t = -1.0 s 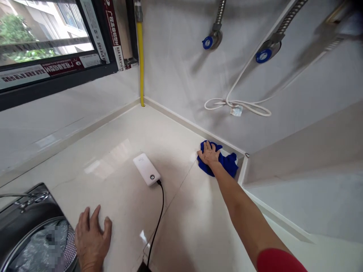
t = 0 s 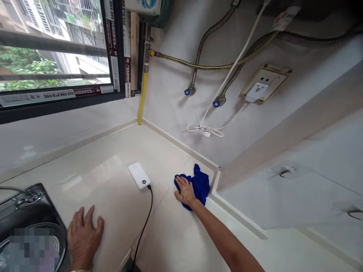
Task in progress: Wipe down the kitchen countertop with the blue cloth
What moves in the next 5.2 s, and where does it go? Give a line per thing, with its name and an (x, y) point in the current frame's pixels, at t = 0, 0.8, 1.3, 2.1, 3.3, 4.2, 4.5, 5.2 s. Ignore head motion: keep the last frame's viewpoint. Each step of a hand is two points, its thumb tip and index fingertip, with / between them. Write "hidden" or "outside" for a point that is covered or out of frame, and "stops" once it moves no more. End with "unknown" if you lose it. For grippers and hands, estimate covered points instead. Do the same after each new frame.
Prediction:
blue cloth: (194, 187) (195, 181) (185, 196) (178, 222) (174, 219) (179, 201) (197, 187) (199, 185)
right hand: (178, 192)/(176, 179) (179, 177)/(181, 167) (168, 207)/(166, 190) (165, 231)/(156, 217) (164, 241)/(147, 226) (167, 205)/(160, 193) (185, 183)/(183, 174) (185, 181)/(184, 173)

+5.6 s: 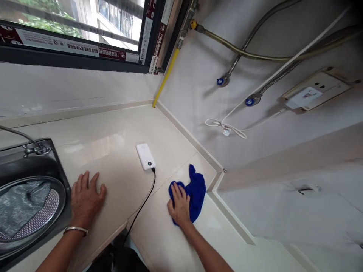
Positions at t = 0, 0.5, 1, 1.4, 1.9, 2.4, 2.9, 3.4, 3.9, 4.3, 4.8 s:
blue cloth: (189, 195) (173, 218) (190, 195) (177, 208) (184, 181) (191, 183) (190, 216) (198, 181) (186, 168) (173, 198) (173, 177)
right hand: (173, 203)/(171, 187) (156, 225)/(149, 204) (175, 185)/(176, 174) (161, 215)/(154, 199) (168, 176)/(166, 164) (173, 180)/(173, 169) (184, 240)/(179, 222) (193, 184)/(193, 174) (174, 171)/(177, 162) (158, 204)/(158, 190) (164, 181)/(163, 170)

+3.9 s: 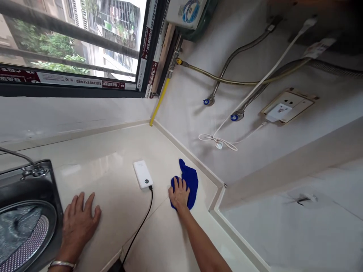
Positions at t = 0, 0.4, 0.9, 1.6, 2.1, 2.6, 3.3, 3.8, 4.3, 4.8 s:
blue cloth: (185, 185) (172, 219) (172, 194) (178, 190) (180, 235) (184, 189) (173, 206) (173, 230) (177, 189) (173, 205)
right hand: (174, 188)/(176, 179) (157, 227)/(156, 210) (163, 200)/(161, 188) (168, 194)/(171, 184) (172, 254)/(170, 232) (178, 189)/(180, 179) (165, 208)/(166, 196) (169, 239)/(164, 224) (171, 188)/(173, 180) (166, 207)/(167, 196)

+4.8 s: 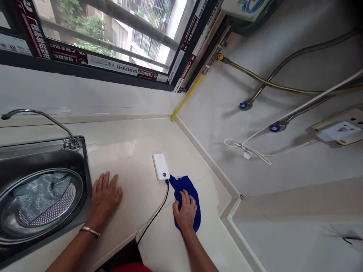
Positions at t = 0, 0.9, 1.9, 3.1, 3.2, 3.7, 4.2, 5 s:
blue cloth: (186, 201) (195, 193) (190, 220) (203, 221) (205, 217) (204, 190) (186, 210) (192, 189)
right hand: (179, 202)/(181, 192) (190, 193)/(191, 185) (182, 221)/(184, 208) (198, 223)/(197, 210) (198, 215)/(199, 206) (199, 185)/(201, 180) (180, 208)/(178, 199) (187, 185)/(187, 180)

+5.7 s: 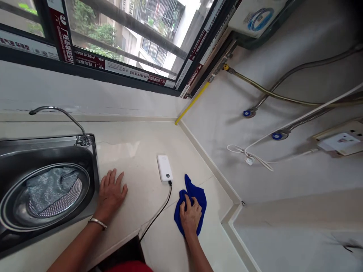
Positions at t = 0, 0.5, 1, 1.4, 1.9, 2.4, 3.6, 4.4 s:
blue cloth: (191, 207) (191, 208) (194, 202) (191, 214) (189, 225) (205, 209) (133, 184) (135, 177)
left hand: (124, 184)/(123, 173) (125, 184)/(123, 173) (125, 184)/(123, 173) (124, 184)/(122, 173) (125, 184)/(123, 173) (124, 183)/(123, 173) (141, 195)/(145, 183) (143, 186)/(145, 179)
right hand: (186, 202)/(186, 195) (186, 204)/(186, 197) (190, 197)/(191, 192) (186, 208)/(187, 201) (181, 224)/(184, 212) (214, 203)/(212, 198) (192, 235)/(194, 224) (191, 235)/(194, 223)

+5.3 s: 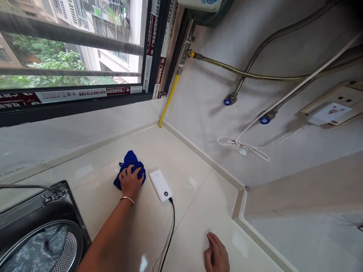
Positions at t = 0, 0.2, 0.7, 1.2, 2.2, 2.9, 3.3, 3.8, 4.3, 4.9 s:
blue cloth: (130, 172) (131, 177) (137, 211) (139, 228) (125, 182) (128, 195) (126, 198) stops
white power bank with black cable: (161, 185) (161, 185) (161, 185) (161, 185) (161, 185) (161, 185) (161, 185) (161, 185) (159, 185) (166, 192)
left hand: (141, 173)/(140, 169) (142, 181)/(143, 175) (147, 216)/(150, 207) (146, 236)/(153, 226) (135, 180)/(133, 175) (136, 197)/(137, 189) (140, 198)/(140, 189) (141, 202)/(141, 190) stops
right hand: (209, 249)/(209, 236) (208, 249)/(208, 236) (207, 247)/(207, 234) (207, 246)/(206, 234) (207, 246)/(207, 234) (207, 245)/(206, 233) (207, 245)/(206, 233) (170, 201)/(174, 189) (157, 193)/(164, 183) (170, 191)/(165, 194)

